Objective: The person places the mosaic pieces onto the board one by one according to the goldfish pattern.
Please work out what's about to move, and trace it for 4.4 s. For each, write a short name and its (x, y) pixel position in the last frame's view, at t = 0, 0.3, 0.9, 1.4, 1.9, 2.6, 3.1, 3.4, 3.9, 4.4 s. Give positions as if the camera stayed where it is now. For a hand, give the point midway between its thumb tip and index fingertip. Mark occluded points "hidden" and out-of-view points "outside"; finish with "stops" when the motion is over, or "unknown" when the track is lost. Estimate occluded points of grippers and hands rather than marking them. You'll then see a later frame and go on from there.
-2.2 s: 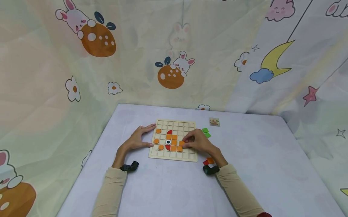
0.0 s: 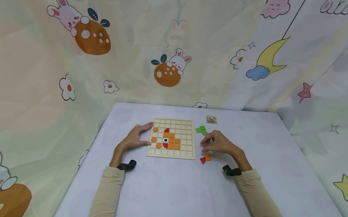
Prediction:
orange square tile: (208, 157) (208, 157) (207, 157) (205, 153) (202, 146) (191, 139) (186, 137) (183, 137) (180, 136) (179, 136)
right hand: (203, 150) (209, 154) (210, 158) (209, 155) (204, 148) (194, 141) (189, 139) (186, 139) (183, 137) (181, 137)

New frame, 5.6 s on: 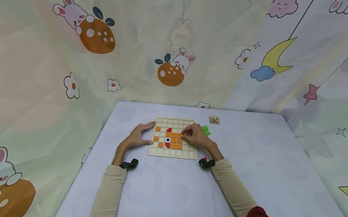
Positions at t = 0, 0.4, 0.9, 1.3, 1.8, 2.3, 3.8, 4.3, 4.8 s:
red quarter-circle tile: (205, 159) (205, 159) (205, 159) (205, 161) (204, 158) (198, 151) (186, 147) stops
right hand: (183, 136) (188, 140) (203, 158) (206, 163) (204, 160) (198, 154) (186, 148) (186, 148) (189, 144)

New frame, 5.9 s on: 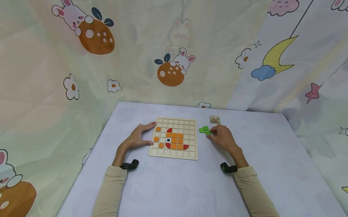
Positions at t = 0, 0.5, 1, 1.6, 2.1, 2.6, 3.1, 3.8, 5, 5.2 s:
green square tile: (208, 133) (209, 133) (201, 130) (195, 131) (194, 131) stops
right hand: (210, 135) (211, 134) (204, 132) (198, 132) (196, 133) (196, 132) (195, 132) (208, 128) (210, 130) (210, 130)

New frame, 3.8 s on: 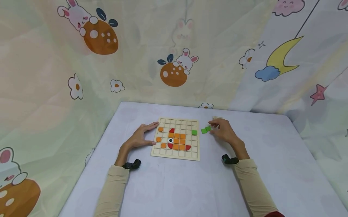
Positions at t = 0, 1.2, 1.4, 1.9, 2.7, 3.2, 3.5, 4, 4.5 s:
green square tile: (208, 128) (209, 129) (210, 128) (208, 128) (195, 131) (192, 131) (190, 132) stops
right hand: (211, 128) (212, 130) (213, 130) (211, 129) (198, 132) (194, 132) stops

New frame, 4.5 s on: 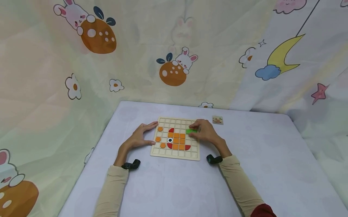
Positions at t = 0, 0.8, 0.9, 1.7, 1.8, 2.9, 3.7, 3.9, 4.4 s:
green square tile: (203, 130) (203, 130) (203, 130) (203, 131) (202, 131) (194, 126) (189, 127) stops
right hand: (191, 132) (206, 131) (207, 131) (206, 131) (206, 131) (198, 128) (192, 127) stops

